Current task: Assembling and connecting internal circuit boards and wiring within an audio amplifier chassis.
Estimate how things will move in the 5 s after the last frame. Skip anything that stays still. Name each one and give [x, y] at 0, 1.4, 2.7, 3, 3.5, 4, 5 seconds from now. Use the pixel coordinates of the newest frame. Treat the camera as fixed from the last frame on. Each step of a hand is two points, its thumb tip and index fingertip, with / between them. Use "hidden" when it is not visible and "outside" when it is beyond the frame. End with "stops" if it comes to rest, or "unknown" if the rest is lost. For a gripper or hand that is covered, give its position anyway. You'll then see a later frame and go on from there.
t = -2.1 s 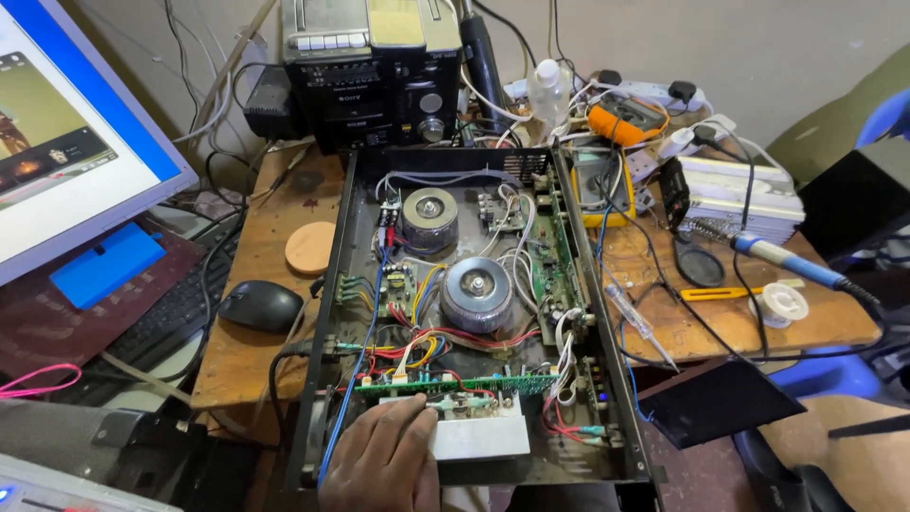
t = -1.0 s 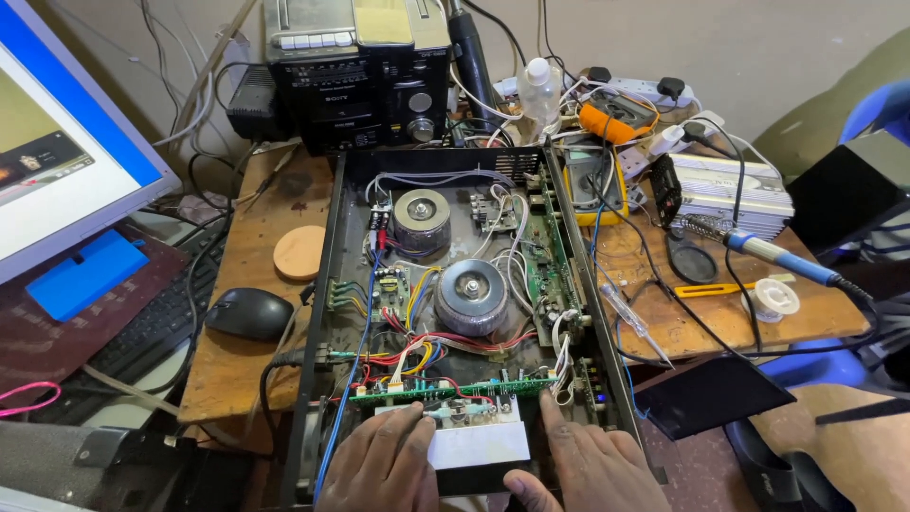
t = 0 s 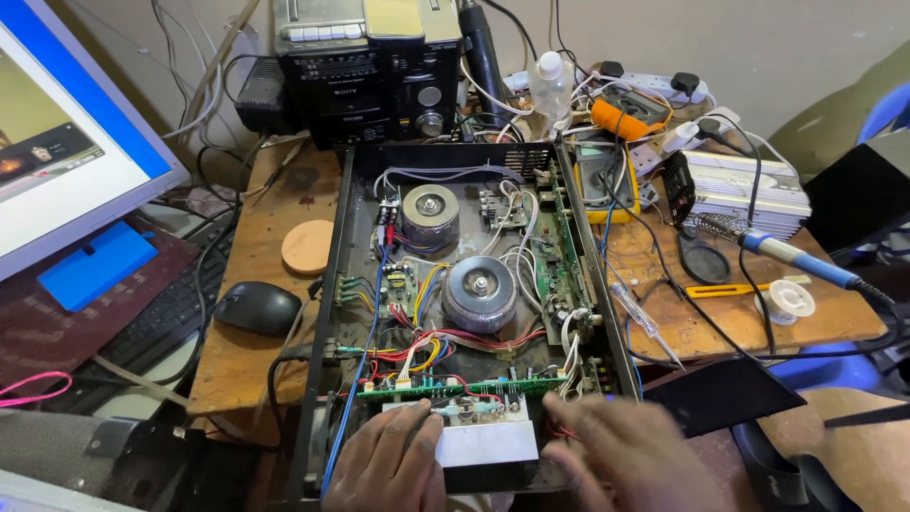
left hand: [427, 456]/[440, 421] [432, 456]/[439, 424] [413, 450]/[426, 433] stops
right hand: [551, 452]/[550, 396] [546, 410]/[535, 383] [546, 397]/[553, 381] [548, 401]/[543, 378] [559, 401]/[544, 375] [556, 402]/[544, 373] [560, 406]/[537, 370]

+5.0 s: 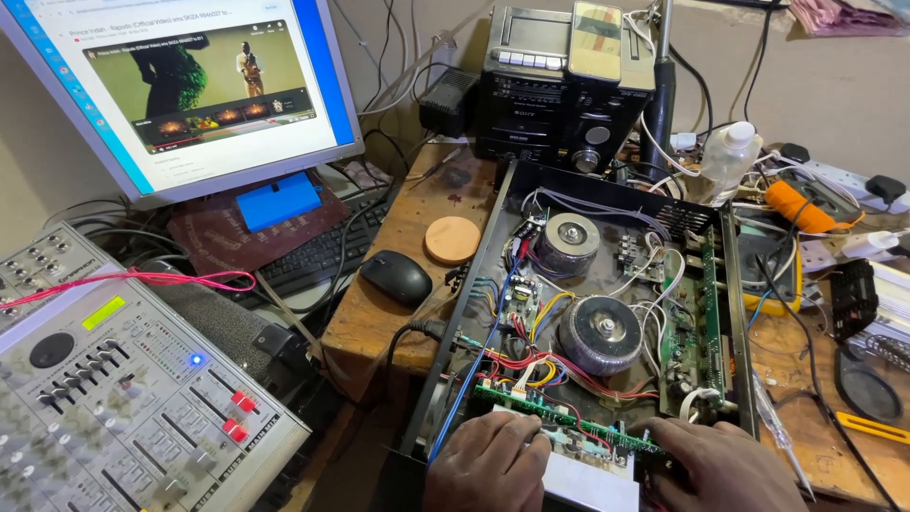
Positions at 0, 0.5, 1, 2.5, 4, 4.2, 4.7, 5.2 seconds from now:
right hand: [656, 477]/[639, 431] [652, 472]/[639, 433] [649, 468]/[644, 441] [659, 472]/[660, 456] [658, 473]/[650, 444] [656, 472]/[652, 447] [656, 472]/[658, 454] [655, 472]/[652, 448]

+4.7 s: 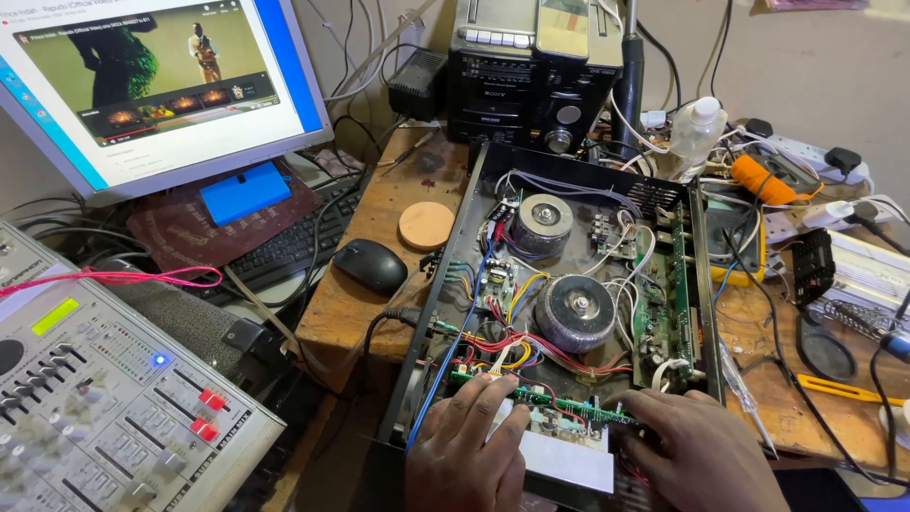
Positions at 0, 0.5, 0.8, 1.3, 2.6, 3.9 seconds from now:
green circuit board with aluminium heatsink: [537, 422] [537, 421] [537, 422] [536, 422] [543, 418] [556, 422]
left hand: [513, 433]/[527, 415] [512, 434]/[527, 416] [514, 434]/[527, 415] [514, 435]/[528, 413] [514, 443]/[528, 413] [473, 410]/[482, 370]
right hand: [630, 442]/[632, 425] [629, 442]/[627, 420] [628, 442]/[631, 426] [628, 443]/[627, 421] [669, 455]/[653, 420] [739, 495]/[738, 449]

